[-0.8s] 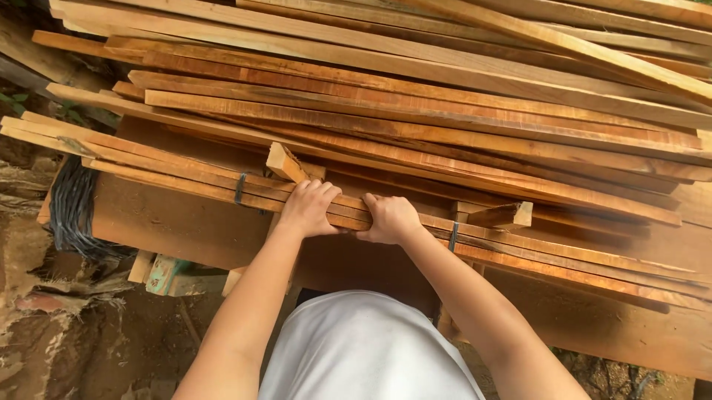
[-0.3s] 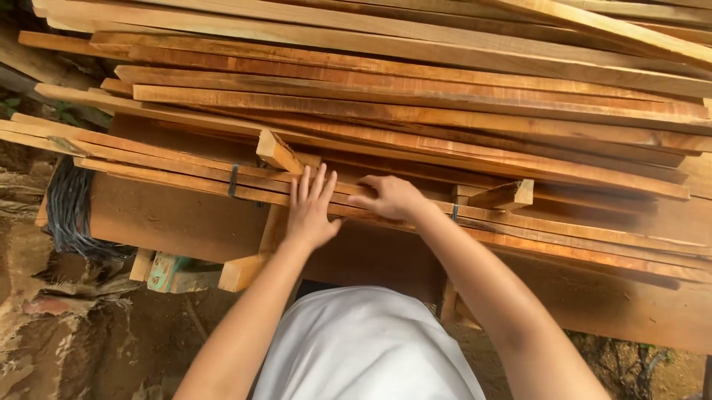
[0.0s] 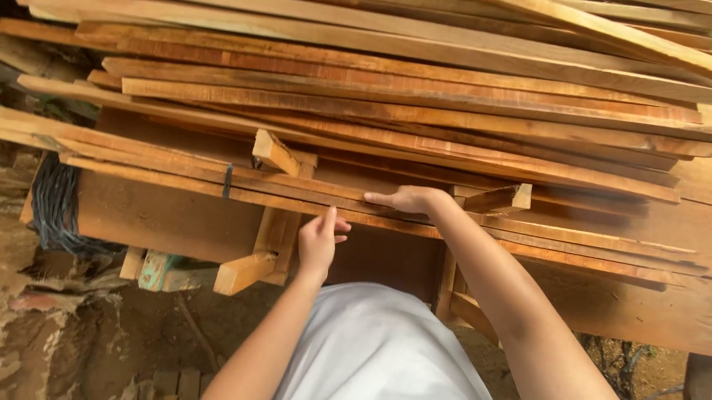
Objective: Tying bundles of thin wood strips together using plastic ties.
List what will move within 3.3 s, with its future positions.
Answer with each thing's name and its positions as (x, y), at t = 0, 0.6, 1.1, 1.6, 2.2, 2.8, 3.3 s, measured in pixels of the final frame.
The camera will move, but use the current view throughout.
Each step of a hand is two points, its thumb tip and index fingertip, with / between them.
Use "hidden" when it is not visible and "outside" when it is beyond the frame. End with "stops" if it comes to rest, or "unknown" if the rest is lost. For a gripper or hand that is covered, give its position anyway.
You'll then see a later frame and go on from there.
tied bundle of wood strips: (343, 204) (347, 216) (330, 221) (335, 217) (334, 208) (337, 215) (336, 214)
left hand: (334, 213)/(343, 231) (343, 199)/(332, 223) (328, 235)/(338, 239) (339, 222)/(337, 228) (341, 209)/(340, 226) (263, 211)/(280, 222) (260, 214)/(277, 224)
right hand: (359, 196)/(393, 203) (357, 229)/(381, 202) (345, 201)/(360, 211) (346, 202)/(375, 203) (360, 254)/(377, 188) (388, 207)/(412, 208) (389, 211)/(407, 209)

